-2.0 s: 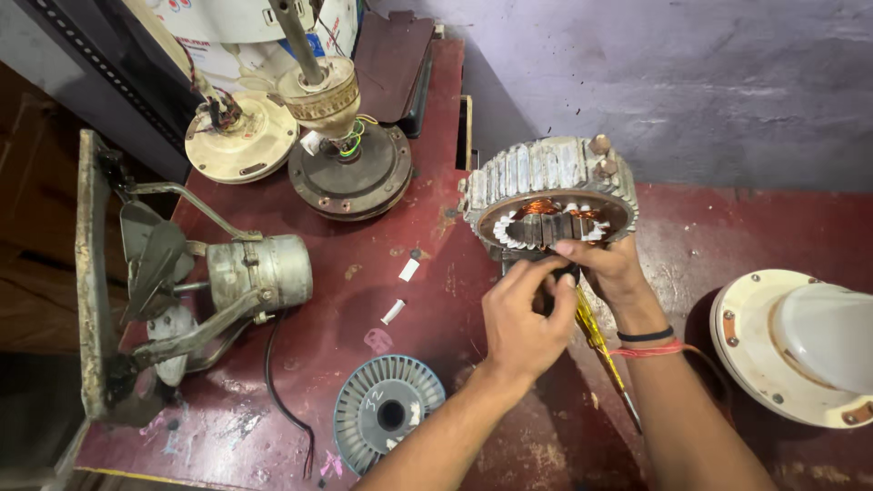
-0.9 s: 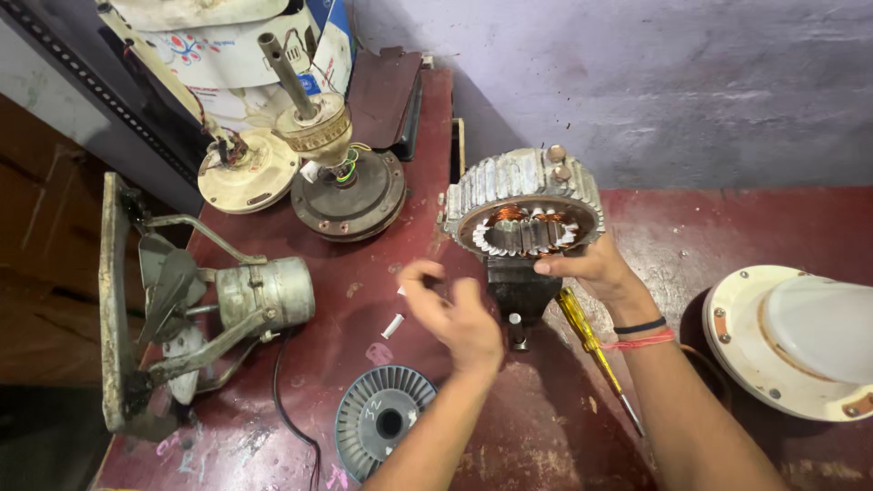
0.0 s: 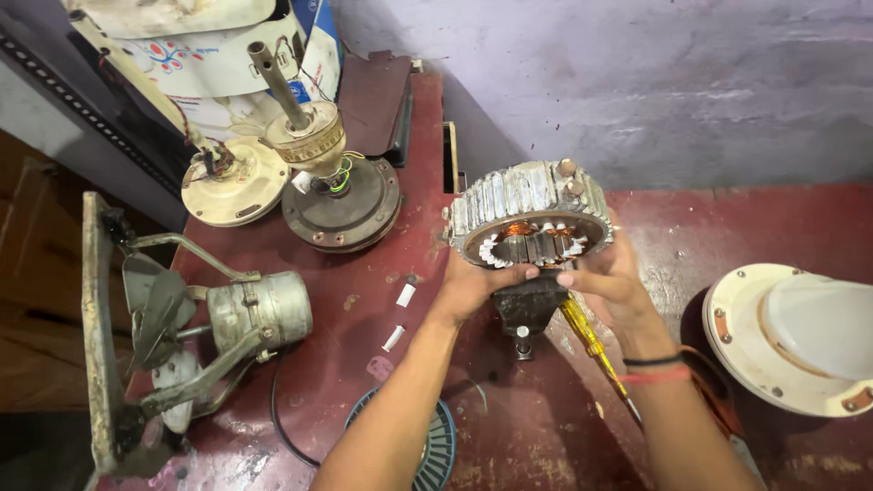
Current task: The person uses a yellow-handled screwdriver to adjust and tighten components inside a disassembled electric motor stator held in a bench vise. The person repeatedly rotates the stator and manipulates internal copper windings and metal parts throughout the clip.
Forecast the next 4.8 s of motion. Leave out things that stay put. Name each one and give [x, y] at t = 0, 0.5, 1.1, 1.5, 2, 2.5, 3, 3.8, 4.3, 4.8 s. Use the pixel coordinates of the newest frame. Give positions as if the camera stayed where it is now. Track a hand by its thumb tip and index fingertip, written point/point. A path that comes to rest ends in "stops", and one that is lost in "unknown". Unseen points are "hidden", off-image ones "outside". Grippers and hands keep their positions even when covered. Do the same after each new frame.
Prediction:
left hand: [534, 274]/[523, 226] [535, 277]/[524, 230] [533, 280]/[525, 229] [532, 274]/[524, 226] [531, 271]/[523, 229] [531, 273]/[524, 229] [533, 276]/[524, 225] [533, 280]/[522, 233] [466, 288]/[448, 255] [550, 319]/[575, 295]
right hand: [564, 276]/[572, 207] [567, 286]/[571, 285] [605, 301]/[643, 225] [547, 268]/[557, 192] [549, 264]/[548, 207] [553, 268]/[557, 206] [562, 287]/[573, 268] [554, 402]/[552, 400] stops

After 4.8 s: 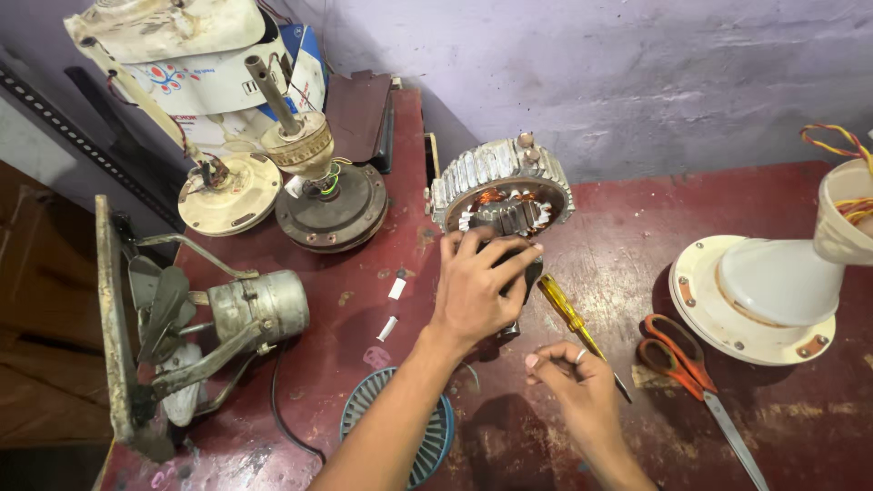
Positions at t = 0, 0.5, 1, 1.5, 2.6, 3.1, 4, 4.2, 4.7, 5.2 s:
left hand: [520, 276]/[538, 250] [531, 273]/[534, 254] [524, 268]/[524, 254] [515, 262]/[510, 243] [446, 153]/[475, 172] [446, 159]/[472, 171] [443, 166]/[472, 174] [444, 169]/[477, 175] [444, 169]/[468, 174] [446, 164]/[470, 174]
right hand: [531, 362]/[531, 363] [530, 351]/[531, 350] [545, 284]/[548, 281] [534, 240]/[537, 238] [509, 218]/[517, 222] [494, 250]/[512, 234] [494, 246]/[504, 240] [496, 244]/[507, 240] [496, 245]/[508, 238] [507, 242]/[517, 233]

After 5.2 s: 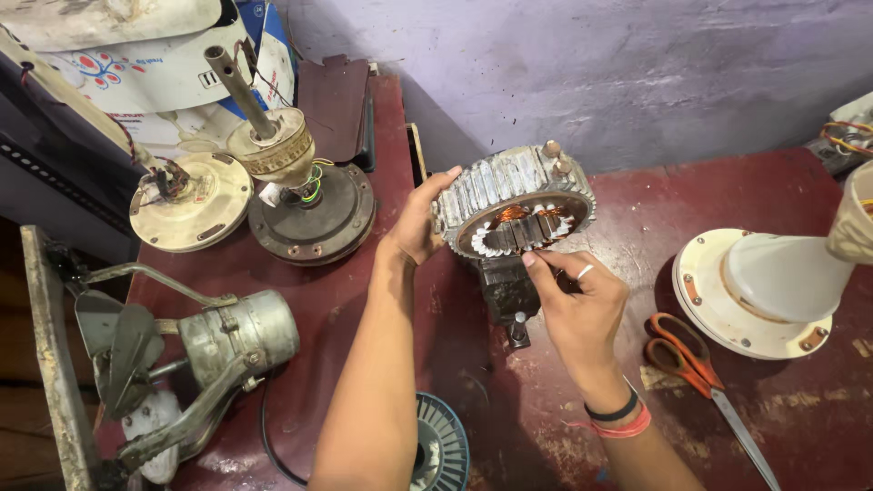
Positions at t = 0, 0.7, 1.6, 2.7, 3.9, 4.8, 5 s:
left hand: [452, 170]/[478, 180] [456, 162]/[497, 175] [453, 170]/[487, 178] [439, 180]/[463, 184] [445, 184]/[469, 187] [424, 159]/[459, 157] [405, 163]/[421, 160]
right hand: [532, 258]/[541, 247] [545, 238]/[551, 252] [551, 259]/[555, 266] [545, 262]/[561, 179] [535, 250]/[559, 155] [541, 254]/[533, 196] [544, 255]/[543, 196]

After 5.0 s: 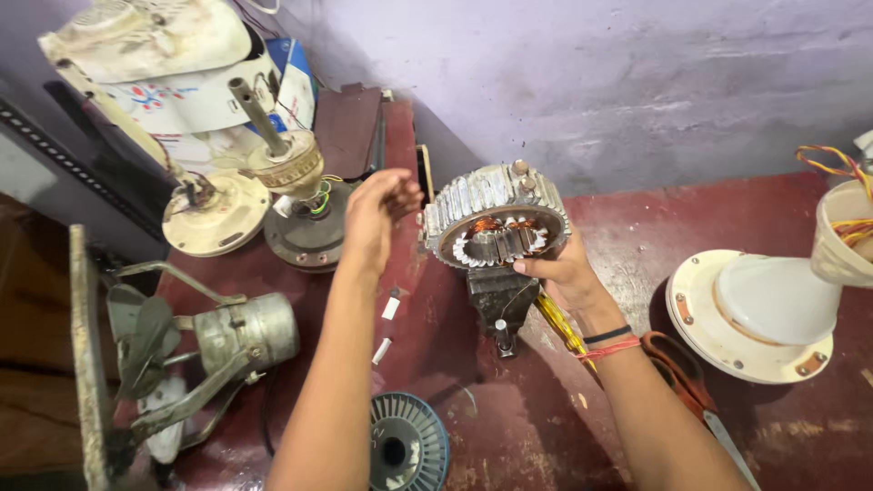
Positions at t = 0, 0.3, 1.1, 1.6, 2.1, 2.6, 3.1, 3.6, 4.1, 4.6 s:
blue spool of copper wire: [397, 447] [397, 447] [466, 468] [419, 341] [296, 432] [295, 458] [357, 465] [347, 466] stops
left hand: [391, 178]/[407, 176] [376, 293]/[373, 284] outside/[453, 363] [390, 377]/[337, 308] [208, 428]/[264, 314] outside/[255, 376] outside/[374, 397] [461, 350]/[455, 325] [517, 303]/[535, 271] [516, 305]/[531, 269]
right hand: [517, 267]/[519, 212] [546, 283]/[563, 210] [521, 459]/[479, 375] [485, 427]/[462, 420] [695, 379]/[683, 396] [731, 455]/[746, 448] [658, 469]/[654, 448] [560, 297]/[567, 283] [535, 280]/[535, 278] [533, 283]/[531, 281]

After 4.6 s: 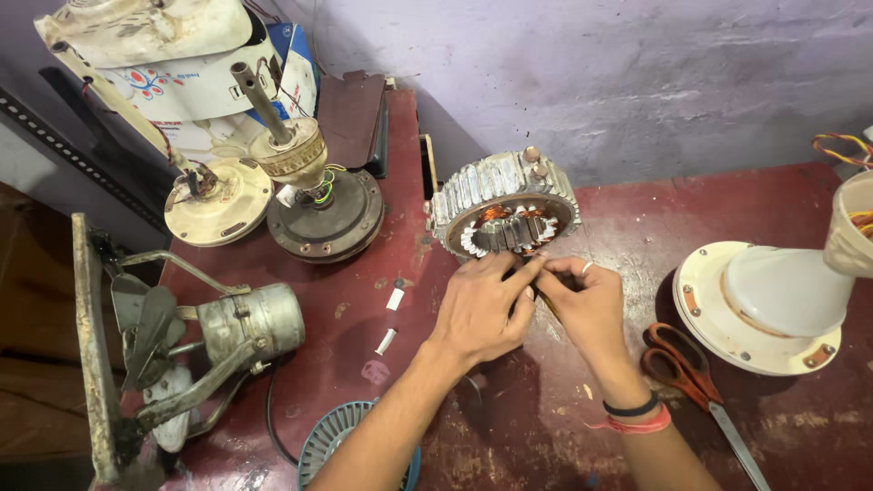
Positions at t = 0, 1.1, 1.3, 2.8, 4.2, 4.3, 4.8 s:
left hand: [527, 293]/[542, 257] [490, 292]/[524, 269] [496, 295]/[531, 271] [538, 279]/[529, 261] [391, 218]/[415, 223] [392, 201]/[426, 204] [441, 176]/[472, 178]
right hand: [541, 272]/[539, 270] [549, 299]/[543, 296] [557, 309]/[551, 306] [555, 271]/[557, 255] [519, 246]/[526, 233] [517, 246]/[524, 234] [516, 233]/[523, 225]

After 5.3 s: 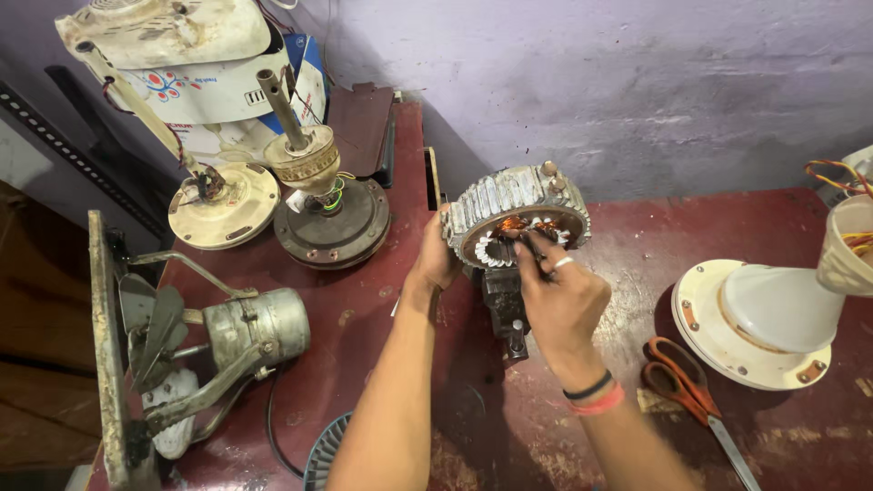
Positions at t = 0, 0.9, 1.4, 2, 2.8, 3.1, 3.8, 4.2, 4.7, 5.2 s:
left hand: [450, 204]/[478, 204] [449, 207]/[475, 204] [453, 206]/[478, 198] [449, 202]/[475, 197] [457, 210]/[479, 202] [454, 210]/[477, 203] [452, 210]/[478, 203] [442, 218]/[466, 195] [502, 266]/[472, 200] [532, 268]/[515, 227]
right hand: [523, 247]/[533, 233] [539, 272]/[548, 272] [539, 252]/[546, 253] [541, 256]/[550, 257] [548, 278]/[565, 275] [548, 262]/[594, 194] [541, 263]/[539, 213] [546, 271]/[547, 210] [556, 268]/[564, 264] [561, 269]/[555, 273]

